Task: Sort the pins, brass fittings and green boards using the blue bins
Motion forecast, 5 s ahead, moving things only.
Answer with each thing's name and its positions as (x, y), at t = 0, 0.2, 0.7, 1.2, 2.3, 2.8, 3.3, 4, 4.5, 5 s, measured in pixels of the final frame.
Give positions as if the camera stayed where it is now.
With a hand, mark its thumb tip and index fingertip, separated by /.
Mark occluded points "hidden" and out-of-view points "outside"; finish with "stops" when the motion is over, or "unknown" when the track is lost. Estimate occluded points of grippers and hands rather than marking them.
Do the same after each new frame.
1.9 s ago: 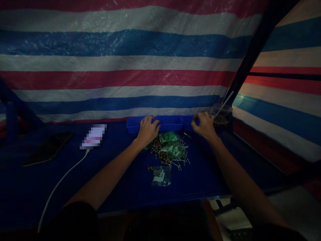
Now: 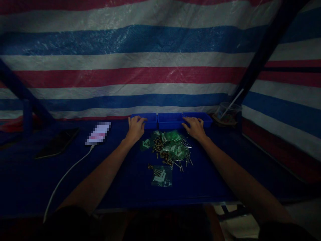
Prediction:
small green parts bag: hidden hidden hidden (169, 135) (165, 132) (173, 119) (143, 115) stops
left hand: (144, 124)/(147, 120) (156, 131)/(158, 125) (167, 145)/(167, 137) (162, 134)/(166, 130) (160, 132)/(163, 129) (155, 133)/(159, 131) (152, 145)/(148, 140) (156, 134)/(158, 136) (160, 130)/(164, 133) (159, 132)/(162, 127)
right hand: (183, 123)/(183, 118) (185, 123)/(186, 121) (175, 135)/(174, 138) (174, 125)/(172, 131) (170, 134)/(167, 132) (175, 115)/(174, 116) (169, 120)/(169, 121) (168, 130)/(171, 137) (173, 140)/(162, 132) (168, 126)/(167, 127)

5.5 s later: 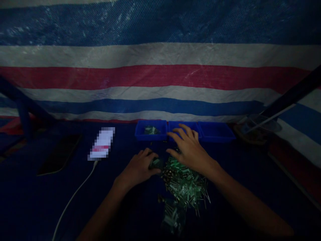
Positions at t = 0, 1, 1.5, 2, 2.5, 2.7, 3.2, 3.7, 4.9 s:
small green parts bag: hidden (181, 160) (173, 162) (183, 162) (199, 107) (153, 130) stops
left hand: (158, 169)/(159, 159) (178, 171)/(181, 167) (177, 174)/(182, 164) (177, 174)/(179, 172) (183, 198)/(186, 184) (181, 190)/(182, 179) (175, 176)/(184, 172) (172, 176)/(172, 175) (179, 168)/(181, 171)
right hand: (169, 147)/(167, 133) (189, 163)/(186, 162) (192, 169)/(181, 161) (189, 161)/(185, 163) (194, 120)/(191, 104) (170, 141)/(169, 121) (190, 161)/(186, 157) (190, 163)/(186, 161) (190, 167)/(191, 165)

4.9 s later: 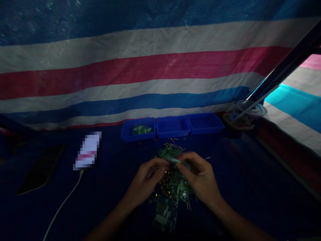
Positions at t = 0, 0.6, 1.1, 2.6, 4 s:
small green parts bag: (171, 157) (172, 153) (149, 117) (142, 129) (142, 129)
left hand: (165, 167)/(169, 169) (170, 177)/(176, 174) (145, 164)/(154, 156) (156, 155)/(157, 152) (162, 164)/(159, 150)
right hand: (177, 165)/(177, 163) (182, 156)/(181, 152) (160, 136)/(156, 115) (177, 165)/(184, 169) (173, 170)/(175, 170)

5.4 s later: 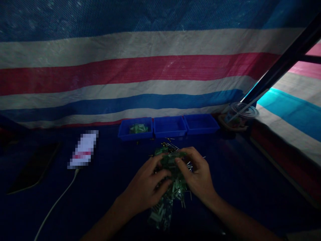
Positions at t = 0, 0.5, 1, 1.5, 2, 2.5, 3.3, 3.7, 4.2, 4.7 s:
small green parts bag: (172, 161) (146, 135) (138, 129) stops
small green parts bag: hidden hidden hidden hidden (172, 149) (163, 155) (162, 155) (166, 157) (160, 155) (144, 163)
left hand: (168, 181)/(171, 178) (147, 139)/(149, 145) (119, 169)/(125, 160) (134, 190)/(143, 180) (135, 193)/(146, 182) (163, 158)/(167, 165) (154, 161)/(160, 156) (160, 166)/(166, 161) (153, 148)/(154, 149) (147, 168)/(140, 161)
right hand: (177, 158)/(177, 155) (180, 163)/(175, 148) (176, 162)/(171, 155) (174, 157)/(175, 154) (179, 150)/(179, 147) (175, 164)/(169, 160) (179, 169)/(177, 170) (177, 160)/(177, 161) (175, 170)/(167, 164) (174, 167)/(170, 160)

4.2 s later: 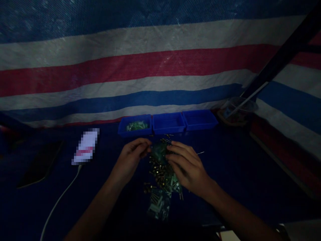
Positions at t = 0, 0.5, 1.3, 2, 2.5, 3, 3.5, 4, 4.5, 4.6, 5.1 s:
clear bag with white pieces: (159, 204) (159, 204) (159, 204) (159, 204) (160, 179) (167, 147) (166, 142) (164, 152) (164, 148) (165, 145) (163, 144)
small green parts bag: (159, 151) (144, 159) (142, 149) (137, 125) stops
left hand: (151, 143)/(152, 144) (146, 163)/(139, 156) (138, 153)/(142, 150) (156, 184)/(162, 164) (155, 181)/(157, 170) (166, 150)/(172, 146) (150, 153)/(153, 145) (148, 150)/(151, 141) (161, 151)/(160, 147) (164, 150)/(165, 145) (161, 140)/(164, 144)
right hand: (172, 163)/(164, 158) (171, 161)/(168, 155) (167, 166)/(164, 161) (181, 169)/(177, 158) (176, 164)/(169, 161) (174, 141)/(171, 137) (176, 143)/(177, 138) (174, 152)/(175, 150) (170, 150)/(166, 148) (170, 146)/(166, 146) (168, 148)/(162, 138)

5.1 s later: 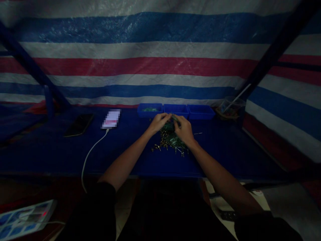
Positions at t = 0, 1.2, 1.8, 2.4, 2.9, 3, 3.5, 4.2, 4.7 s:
clear bag with white pieces: (171, 122) (152, 108) (152, 109) (152, 109) (152, 109) (152, 109) (152, 109) hidden hidden
small green parts bag: hidden hidden (178, 129) (186, 123) (170, 121) (175, 123) (178, 100) (151, 109) (151, 109)
left hand: (170, 115)/(172, 120) (165, 125)/(167, 124) (170, 128)/(172, 129) (173, 130)/(174, 132) (170, 121)/(174, 122) (172, 126)/(176, 119) (175, 130)/(175, 117) (163, 123)/(164, 123) (161, 125)/(162, 125)
right hand: (175, 121)/(171, 115) (166, 104)/(166, 95) (179, 131)/(179, 126) (190, 120)/(189, 115) (175, 128)/(172, 125) (173, 127)/(172, 124) (183, 101)/(180, 97) (187, 117)/(188, 123) (172, 136)/(170, 134)

